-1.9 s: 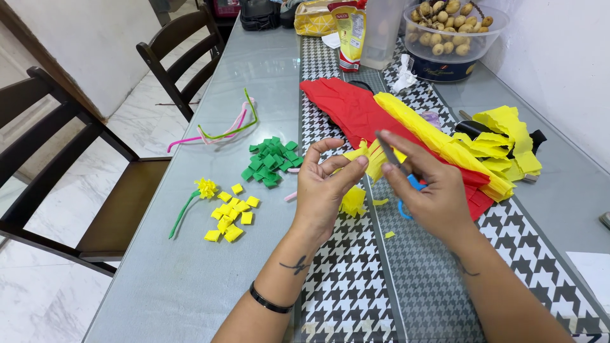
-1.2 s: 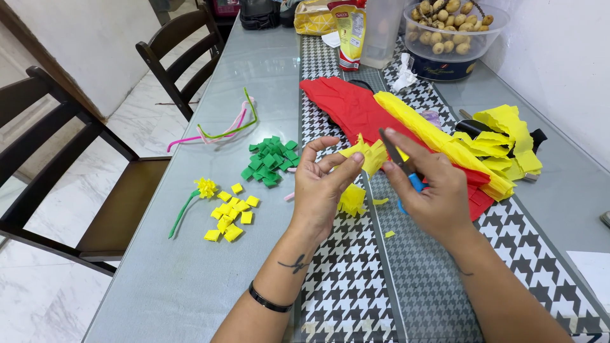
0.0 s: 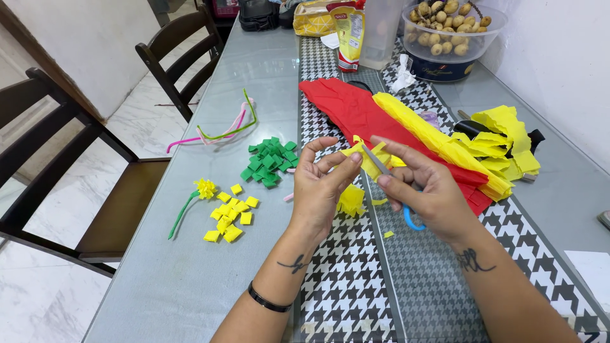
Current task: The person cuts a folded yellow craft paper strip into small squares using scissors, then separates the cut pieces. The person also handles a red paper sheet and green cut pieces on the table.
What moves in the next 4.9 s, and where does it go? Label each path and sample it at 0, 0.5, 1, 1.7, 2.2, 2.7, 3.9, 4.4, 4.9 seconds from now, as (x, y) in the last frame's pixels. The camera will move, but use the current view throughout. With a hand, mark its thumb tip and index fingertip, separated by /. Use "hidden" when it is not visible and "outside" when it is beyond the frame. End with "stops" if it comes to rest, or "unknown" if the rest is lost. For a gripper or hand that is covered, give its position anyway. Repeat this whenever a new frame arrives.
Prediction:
blue-handled scissors: (391, 181) (405, 179) (408, 170) (388, 185) (410, 170) (386, 182) (403, 172) (404, 172) (388, 181)
fringed yellow paper strip: (368, 160) (366, 159) (366, 157) (368, 155) (367, 155) (364, 157) (361, 153) (358, 152) (351, 154)
right hand: (381, 183)/(376, 144) (393, 178)/(387, 132) (396, 169)/(397, 129) (378, 181)/(365, 155) (399, 168)/(400, 126) (378, 181)/(365, 157) (386, 172)/(396, 127) (384, 170)/(392, 131) (375, 183)/(371, 148)

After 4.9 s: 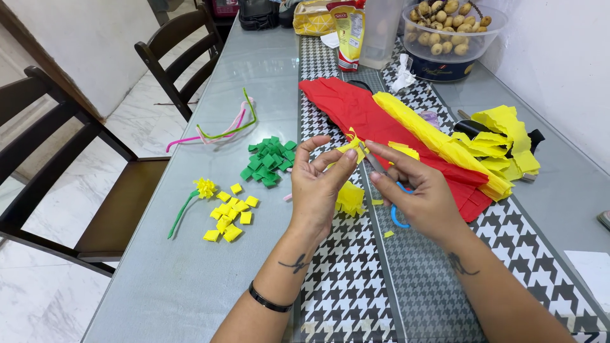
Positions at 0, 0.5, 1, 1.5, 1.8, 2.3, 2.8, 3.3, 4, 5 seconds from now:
blue-handled scissors: (388, 179) (394, 174) (427, 223) (429, 231) (420, 225) (436, 246) stops
fringed yellow paper strip: (351, 152) (353, 152) (319, 138) (344, 95) (364, 86) (412, 85) (386, 177) (365, 190) (383, 204) (536, 164)
left hand: (351, 156)/(330, 139) (346, 154)/(324, 138) (322, 27)/outside outside outside outside (333, 143)/(343, 128) (335, 202)/(327, 175) (350, 180)/(361, 135) (399, 227)/(400, 212)
right hand: (374, 181)/(371, 146) (383, 173)/(387, 140) (407, 222)/(410, 201) (413, 230)/(414, 212) (410, 228)/(407, 210) (356, 230)/(334, 197) (377, 172)/(365, 172) (386, 184)/(375, 187) (355, 184)/(349, 168) unknown

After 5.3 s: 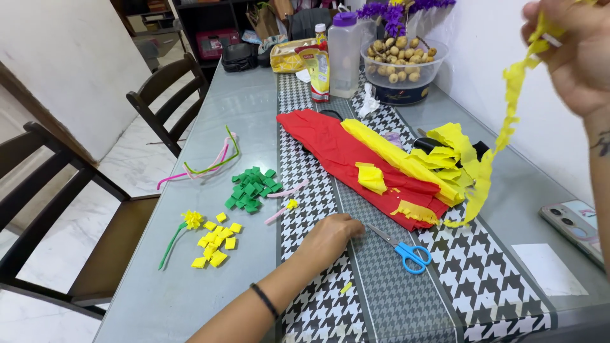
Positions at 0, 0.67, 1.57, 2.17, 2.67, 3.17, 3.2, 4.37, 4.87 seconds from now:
fringed yellow paper strip: (491, 157) (474, 163) (501, 184) (453, 193) (371, 237) (372, 238) (372, 238) (361, 239) (355, 243)
short pink pipe cleaner with yellow tip: (281, 212) (281, 212) (281, 212) (279, 210) (320, 182) (322, 186) (322, 187) (320, 191) (319, 194)
left hand: (356, 232)/(362, 229) (351, 295)/(353, 271) (379, 203)/(383, 202) (276, 216)/(273, 204) (314, 194)/(315, 184) (318, 199)/(309, 194) stops
right hand: (552, 10)/(552, 6) (500, 44)/(502, 44) (534, 65)/(539, 56) (413, 133)/(405, 125) (326, 193)/(331, 199) (325, 196)/(328, 194) (326, 195)/(328, 194) (326, 190)/(323, 186) (323, 189)/(322, 187)

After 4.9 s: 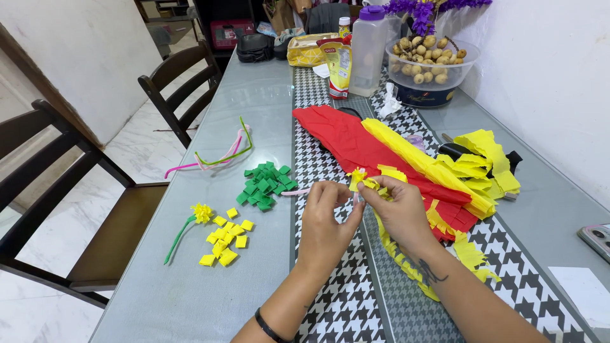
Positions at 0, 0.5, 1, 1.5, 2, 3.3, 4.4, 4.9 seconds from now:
fringed yellow paper strip: (396, 252) (394, 257) (391, 263) (398, 217) (349, 128) (338, 230) stops
short pink pipe cleaner with yellow tip: (356, 195) (354, 189) (345, 215) (310, 197) (281, 180) (329, 222) (333, 214) (334, 215)
left hand: (358, 202)/(345, 197) (347, 193)/(332, 187) (348, 201)/(339, 188) (309, 185)/(293, 173) (276, 169)/(263, 160) (332, 208)/(323, 180) (334, 198)/(318, 167) (333, 198)/(315, 166)
right hand: (360, 190)/(358, 187) (361, 194)/(358, 186) (361, 202)/(358, 189) (368, 201)/(364, 177) (377, 114)/(370, 91) (351, 207)/(339, 189) (349, 196)/(352, 184) (349, 194)/(352, 182)

